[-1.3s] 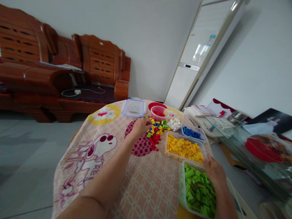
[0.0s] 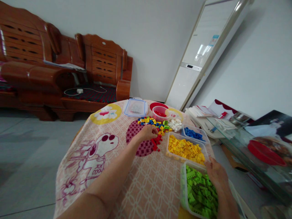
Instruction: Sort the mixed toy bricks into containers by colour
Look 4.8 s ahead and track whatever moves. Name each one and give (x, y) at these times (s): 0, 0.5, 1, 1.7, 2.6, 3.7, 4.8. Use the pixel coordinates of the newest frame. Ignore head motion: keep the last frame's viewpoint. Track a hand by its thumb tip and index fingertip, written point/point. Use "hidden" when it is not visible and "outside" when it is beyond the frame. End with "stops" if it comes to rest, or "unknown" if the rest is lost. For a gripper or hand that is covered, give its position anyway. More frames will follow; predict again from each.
pile of mixed toy bricks: (158, 128) (158, 128) (158, 128) (158, 128) (158, 128) (157, 131) (153, 134)
left hand: (153, 136)/(156, 135) (196, 182)/(198, 177) (157, 132)/(159, 131) (156, 133)/(158, 132) (175, 143)/(178, 141) (159, 122)/(154, 118) (149, 124)/(147, 120)

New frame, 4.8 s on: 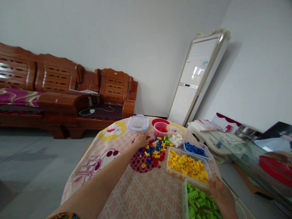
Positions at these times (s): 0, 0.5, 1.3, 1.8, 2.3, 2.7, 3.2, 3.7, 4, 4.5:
pile of mixed toy bricks: (154, 150) (154, 150) (152, 154) (151, 155) stops
left hand: (151, 139)/(149, 136) (151, 137)/(152, 135) (161, 144)/(161, 138) (167, 144)/(172, 145) (172, 148)/(170, 148) (170, 149)/(174, 148) (164, 155)/(162, 156) (166, 145)/(170, 141) (167, 143)/(168, 141) (168, 147)/(167, 142)
right hand: (211, 179)/(210, 177) (211, 178)/(210, 177) (212, 179)/(211, 177) (212, 179)/(212, 177) (214, 180)/(212, 178) (217, 182)/(214, 179) stops

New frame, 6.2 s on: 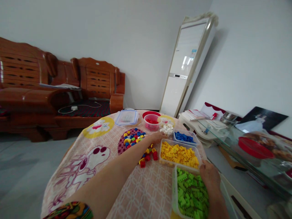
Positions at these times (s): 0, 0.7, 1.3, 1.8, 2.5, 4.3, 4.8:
pile of mixed toy bricks: (140, 147) (141, 148) (140, 149) (139, 147) (132, 145) stops
left hand: (162, 140)/(168, 138) (155, 143)/(156, 142) (144, 142)/(146, 141) (134, 132)/(136, 132) (141, 137)/(143, 136) (141, 137)/(145, 135) (149, 146)/(152, 144)
right hand: (204, 165)/(201, 163) (204, 165)/(201, 162) (209, 167)/(207, 164) (209, 167)/(207, 165) (209, 167)/(208, 165) (213, 172)/(214, 179) (205, 168)/(207, 174)

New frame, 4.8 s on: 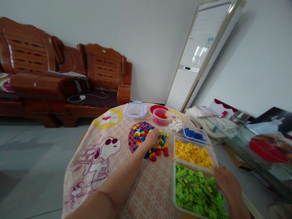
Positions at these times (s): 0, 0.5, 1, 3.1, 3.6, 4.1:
green toy brick: (161, 139) (179, 147) hidden hidden hidden hidden
lime green toy brick: (164, 137) (164, 137) (164, 137) (164, 137) (166, 137) (162, 132)
left hand: (159, 140)/(161, 138) (177, 148)/(178, 145) (184, 158)/(185, 153) (165, 134)/(166, 129) (164, 137)/(164, 137) (163, 135)/(164, 131)

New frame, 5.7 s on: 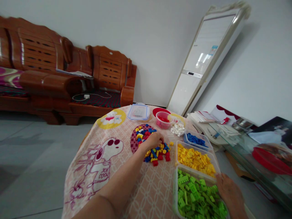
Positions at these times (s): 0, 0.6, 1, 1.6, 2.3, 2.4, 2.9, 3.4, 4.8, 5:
left hand: (159, 141)/(163, 143) (155, 140)/(157, 138) (162, 136)/(164, 134) (191, 170)/(196, 168) (157, 141)/(158, 141) (157, 141)/(158, 141) (161, 139)/(163, 138) (198, 189)/(200, 187) (151, 140)/(151, 138) (153, 139)/(152, 138)

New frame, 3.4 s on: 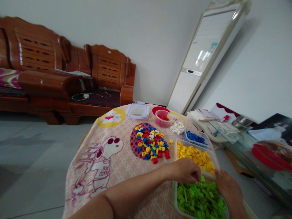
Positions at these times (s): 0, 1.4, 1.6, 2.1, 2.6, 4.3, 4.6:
left hand: (198, 185)/(199, 183) (151, 138)/(151, 136) (153, 137)/(152, 136) (169, 143)/(169, 144) (195, 184)/(196, 178) (189, 163)/(192, 160) (161, 146)/(165, 144)

